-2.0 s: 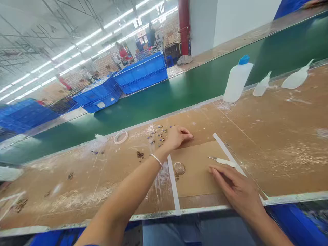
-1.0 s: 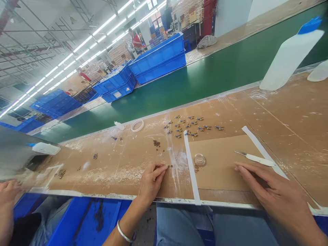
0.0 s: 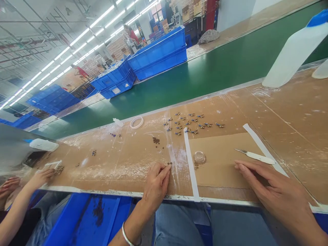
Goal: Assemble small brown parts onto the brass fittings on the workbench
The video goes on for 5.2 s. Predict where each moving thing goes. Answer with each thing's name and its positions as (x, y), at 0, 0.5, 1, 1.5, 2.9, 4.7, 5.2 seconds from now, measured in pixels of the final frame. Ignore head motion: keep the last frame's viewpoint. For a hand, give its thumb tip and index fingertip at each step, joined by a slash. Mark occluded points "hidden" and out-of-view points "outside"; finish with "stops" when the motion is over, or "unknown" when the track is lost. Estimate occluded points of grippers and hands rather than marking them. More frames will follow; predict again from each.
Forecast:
bunch of brass fittings: (94, 152) (94, 152) (94, 152) (94, 152) (94, 152) (91, 155) (141, 170)
left hand: (167, 171)/(172, 165) (168, 172)/(174, 164) (169, 172)/(175, 164) (170, 172)/(175, 164) (165, 173)/(169, 165) (97, 152)/(94, 151) (142, 171)/(141, 159)

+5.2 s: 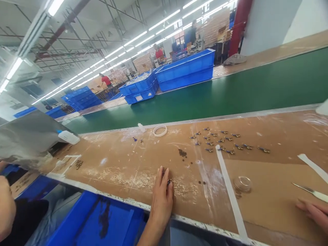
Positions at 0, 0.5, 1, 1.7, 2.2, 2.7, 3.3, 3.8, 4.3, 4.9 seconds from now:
brass fitting with blue tip: hidden hidden (223, 172) (245, 169) (248, 172) (216, 170) (202, 177) (202, 178) (203, 177) (205, 178)
left hand: (167, 182)/(167, 169) (171, 170)/(173, 170) (226, 173)/(226, 172) (244, 171)/(244, 174) (247, 172)/(246, 175) (217, 172)/(212, 172) (202, 179)/(199, 179) (203, 179)/(200, 179) (204, 179)/(202, 180) (204, 180)/(202, 181)

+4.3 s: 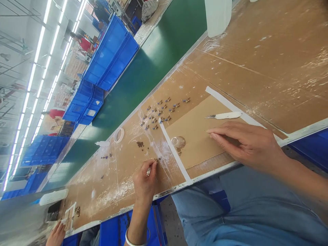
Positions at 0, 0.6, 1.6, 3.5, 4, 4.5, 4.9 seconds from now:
brass fitting with blue tip: (156, 161) (156, 160) (181, 205) hidden hidden hidden hidden
brass fitting with blue tip: hidden hidden hidden hidden (136, 182) (138, 177) (150, 163)
small brown disc: (159, 159) (159, 159) (184, 204) hidden hidden hidden hidden
left hand: (155, 162)/(157, 163) (154, 164)/(156, 164) (178, 212)/(183, 215) (142, 185)/(142, 180) (135, 187)/(137, 182) (137, 178)/(135, 175) (149, 164)/(147, 157)
right hand: (215, 135)/(208, 134) (221, 134)/(213, 133) (191, 207)/(184, 207) unknown

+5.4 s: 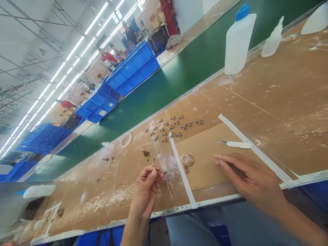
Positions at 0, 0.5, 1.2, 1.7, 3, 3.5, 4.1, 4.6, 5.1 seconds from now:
brass fitting with blue tip: (158, 171) (165, 164) (175, 159) (184, 155) (165, 171) (164, 171) (166, 171) (169, 183) (192, 214)
small brown disc: hidden hidden hidden hidden hidden hidden (167, 172) (169, 184) (194, 213)
left hand: (157, 170)/(155, 171) (165, 166)/(163, 163) (174, 163)/(174, 161) (183, 159)/(187, 159) (162, 175)/(165, 174) (162, 174)/(165, 174) (163, 174)/(166, 174) (166, 187)/(165, 184) (188, 218)/(189, 215)
right hand: (222, 163)/(217, 157) (224, 161)/(218, 155) (226, 160)/(219, 155) (228, 159)/(220, 153) (225, 162)/(217, 156) (224, 162)/(218, 156) (224, 162)/(218, 156) (229, 171)/(222, 167) (202, 215)/(196, 215)

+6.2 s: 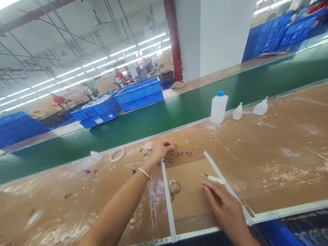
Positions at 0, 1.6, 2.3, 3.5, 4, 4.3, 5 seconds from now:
bunch of small brown discs: hidden (136, 180) (146, 207) stops
left hand: (174, 146)/(173, 147) (138, 195)/(141, 185) (133, 225)/(140, 213) (141, 220)/(147, 210) (139, 214)/(142, 210) (140, 210)/(144, 209) (143, 219)/(148, 217)
right hand: (207, 188)/(202, 182) (204, 198)/(203, 187) (203, 195)/(201, 189) stops

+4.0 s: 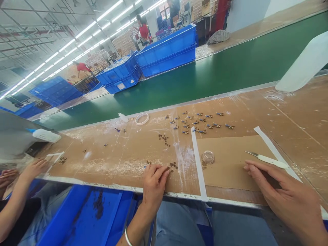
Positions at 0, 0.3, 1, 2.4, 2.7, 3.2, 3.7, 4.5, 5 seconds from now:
left hand: (166, 170)/(169, 167) (167, 167)/(170, 167) (170, 174)/(175, 174) (161, 178)/(167, 172) (158, 179)/(165, 175) (159, 179)/(166, 176) (160, 179)/(166, 175) (169, 168)/(172, 168) (171, 165)/(172, 169)

